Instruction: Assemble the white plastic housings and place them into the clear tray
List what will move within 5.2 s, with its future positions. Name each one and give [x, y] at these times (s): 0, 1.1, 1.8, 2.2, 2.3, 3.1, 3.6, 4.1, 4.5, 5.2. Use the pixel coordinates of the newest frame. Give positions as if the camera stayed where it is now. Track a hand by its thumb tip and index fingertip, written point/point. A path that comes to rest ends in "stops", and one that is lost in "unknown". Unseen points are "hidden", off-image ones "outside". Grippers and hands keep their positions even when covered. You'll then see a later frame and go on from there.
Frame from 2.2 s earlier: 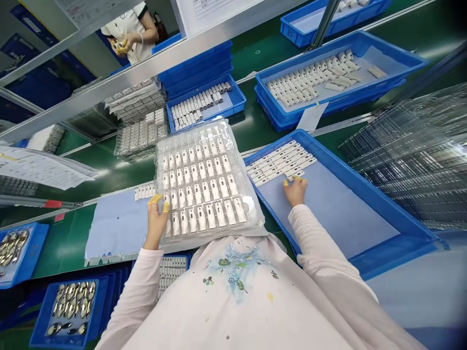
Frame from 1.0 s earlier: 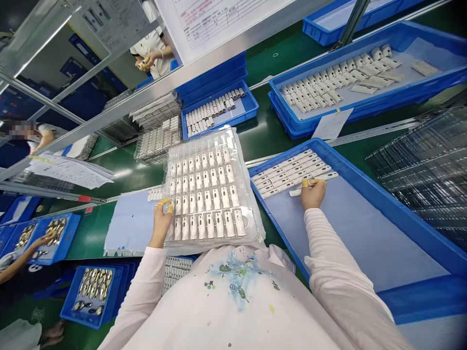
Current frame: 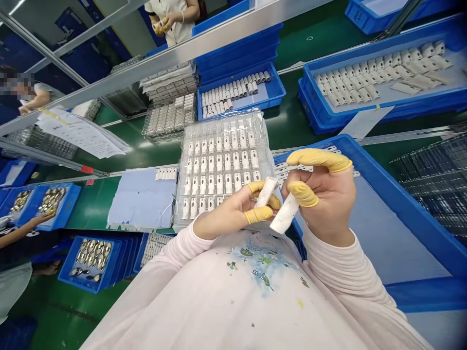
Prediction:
white plastic housing: [266, 192] [266, 223] [269, 229] [266, 224] [264, 221] [254, 203] [262, 204] [261, 201] [261, 201] [258, 206]
white plastic housing: [285, 213] [282, 229] [286, 238] [284, 231] [283, 227] [273, 206] [278, 206] [274, 202] [277, 201] [275, 207]
left hand: [274, 214]/[277, 186] [272, 236]/[281, 216] [275, 242]/[283, 226] [271, 237]/[281, 218] [272, 236]/[280, 213] [259, 204]/[263, 200] [256, 201]/[261, 197] [255, 200]/[258, 194] [255, 199]/[259, 194] [251, 197]/[257, 202]
right hand: [286, 185]/[295, 164] [262, 237]/[262, 204] [264, 239]/[270, 212] [267, 235]/[270, 209] [268, 231]/[273, 206] [279, 190]/[282, 194] [286, 186]/[283, 195] [273, 213]/[275, 189] [288, 188]/[275, 184] [281, 194]/[270, 190]

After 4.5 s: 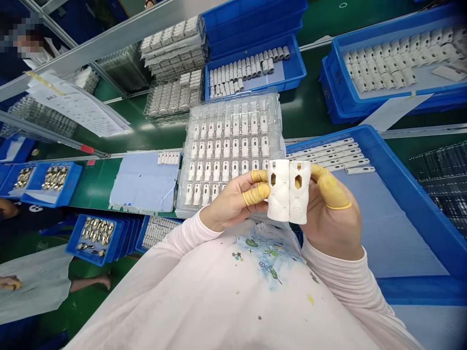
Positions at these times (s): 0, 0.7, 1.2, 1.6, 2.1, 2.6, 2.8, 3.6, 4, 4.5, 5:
white plastic housing: [278, 191] [276, 196] [273, 184] [277, 175] [271, 172] [266, 168] [263, 175] [269, 166] [260, 155] [255, 88] hidden
white plastic housing: [299, 192] [296, 198] [292, 184] [296, 177] [292, 173] [286, 169] [288, 168] [284, 172] [286, 162] [274, 83] hidden
left hand: [274, 187]/[274, 183] [271, 185]/[272, 192] [269, 173]/[269, 173] [256, 172]/[268, 162] [252, 170]/[265, 161] [251, 168]/[263, 156] [260, 167]/[261, 152] [290, 179]/[280, 163] [269, 163]/[261, 132] [252, 95]/[254, 84] [261, 98]/[255, 92]
right hand: [317, 177]/[298, 172] [306, 184]/[290, 178] [300, 167]/[285, 166] [289, 162]/[291, 165] [288, 160]/[289, 164] [284, 157]/[284, 159] [287, 156]/[288, 157] [285, 159]/[282, 163] [290, 144]/[289, 147] [265, 80]/[268, 81] [259, 94]/[265, 88]

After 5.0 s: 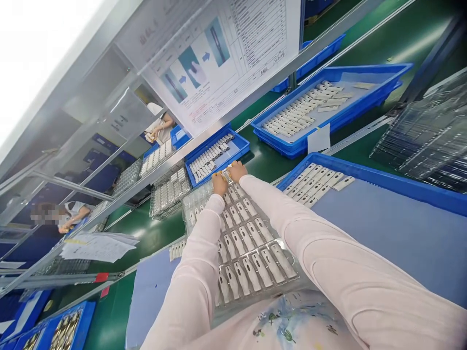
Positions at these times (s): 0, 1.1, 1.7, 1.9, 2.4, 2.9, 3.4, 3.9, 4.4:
white plastic housing: hidden hidden hidden [292, 209] [253, 223] [247, 268] [254, 300] [257, 303] [266, 333]
white plastic housing: hidden hidden [294, 214] [291, 218] [278, 244] [270, 311] [263, 326] [241, 312] outside
left hand: [227, 174]/[222, 171] [206, 219]/[203, 213] [210, 238]/[208, 228] [211, 238]/[208, 229] [243, 253]/[242, 233] [253, 284]/[244, 251] [255, 318]/[267, 285] [272, 335]/[264, 279] [276, 345]/[269, 318]
right hand: [224, 174]/[226, 168] [288, 215]/[293, 208] [289, 210]/[294, 206] [284, 207]/[289, 204] [258, 217]/[259, 202] [240, 269]/[239, 241] [232, 282]/[231, 249] [235, 307]/[229, 268] outside/[227, 342]

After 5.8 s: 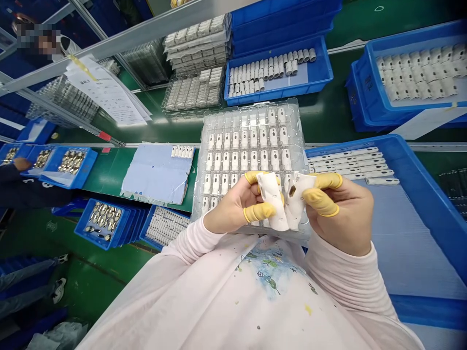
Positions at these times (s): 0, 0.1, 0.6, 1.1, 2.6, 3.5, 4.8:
white plastic housing: [273, 201] [273, 199] [271, 192] [269, 194] [272, 186] [270, 174] [253, 107]
white plastic housing: [298, 199] [297, 200] [293, 194] [290, 196] [291, 182] [290, 173] [264, 106]
left hand: [276, 212]/[272, 185] [271, 206]/[276, 178] [266, 189]/[279, 174] [265, 187]/[269, 174] [266, 172]/[261, 166] [251, 171]/[266, 162] [253, 111]/[256, 102]
right hand: [298, 191]/[303, 191] [303, 184]/[304, 193] [305, 170]/[296, 188] [302, 185]/[290, 195] [299, 167]/[281, 167] [282, 160]/[287, 162] [258, 107]/[261, 101]

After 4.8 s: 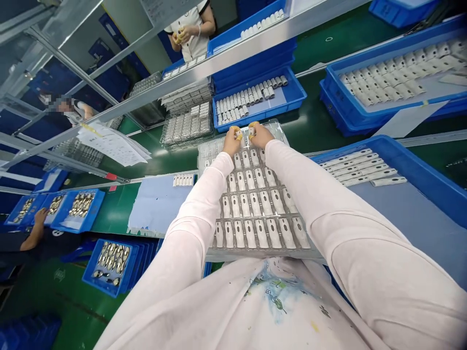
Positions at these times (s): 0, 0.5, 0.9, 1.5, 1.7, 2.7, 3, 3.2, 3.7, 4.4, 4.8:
white plastic housing: hidden hidden hidden hidden hidden [312, 155] [275, 194] [272, 203] [283, 224] [284, 248] [284, 249]
white plastic housing: hidden hidden hidden [327, 186] [326, 186] [308, 175] [302, 196] [294, 227] [291, 226] [308, 260] [309, 261]
left hand: [240, 137]/[241, 129] [240, 142]/[242, 137] [237, 168]/[241, 163] [226, 207]/[226, 204] [225, 209]/[226, 207] [251, 205]/[258, 194] [275, 205]/[271, 182] [278, 219]/[272, 188] [291, 246]/[292, 206] [287, 258]/[285, 229] [289, 259]/[291, 230]
right hand: [244, 134]/[246, 128] [251, 130]/[254, 126] [342, 154]/[345, 153] [323, 179]/[334, 177] [321, 179]/[332, 178] [299, 151]/[307, 153] [264, 197]/[279, 199] [269, 205]/[283, 198] [281, 202]/[288, 194] [291, 265]/[280, 240] [292, 267]/[284, 241]

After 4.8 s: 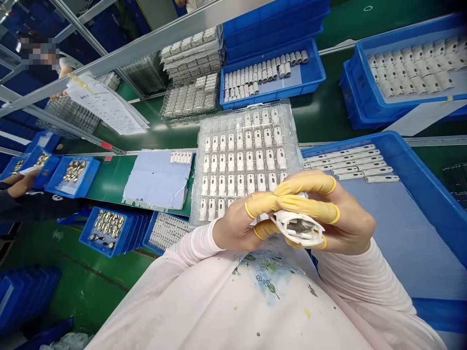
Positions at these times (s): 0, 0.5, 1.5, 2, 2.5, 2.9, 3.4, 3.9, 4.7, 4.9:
white plastic housing: [277, 220] [276, 217] [274, 197] [271, 204] [271, 203] [272, 204] [273, 205] [268, 202] [269, 204] [266, 205]
white plastic housing: [301, 228] [299, 226] [294, 208] [292, 212] [291, 210] [291, 208] [290, 208] [290, 205] [288, 207] [284, 206]
left hand: [279, 230]/[289, 201] [280, 229]/[288, 202] [286, 223]/[272, 189] [274, 211]/[274, 193] [268, 202]/[270, 194] [267, 201]/[268, 192] [269, 204]/[267, 192] [266, 196]/[259, 191] [261, 190]/[266, 194] [265, 194]/[262, 193]
right hand: [282, 235]/[282, 206] [288, 238]/[295, 201] [285, 214]/[288, 200] [294, 200]/[298, 201] [299, 185]/[297, 199] [297, 188]/[288, 188] [293, 201]/[287, 191] [297, 198]/[288, 190] [297, 199]/[282, 189] [293, 199]/[280, 189]

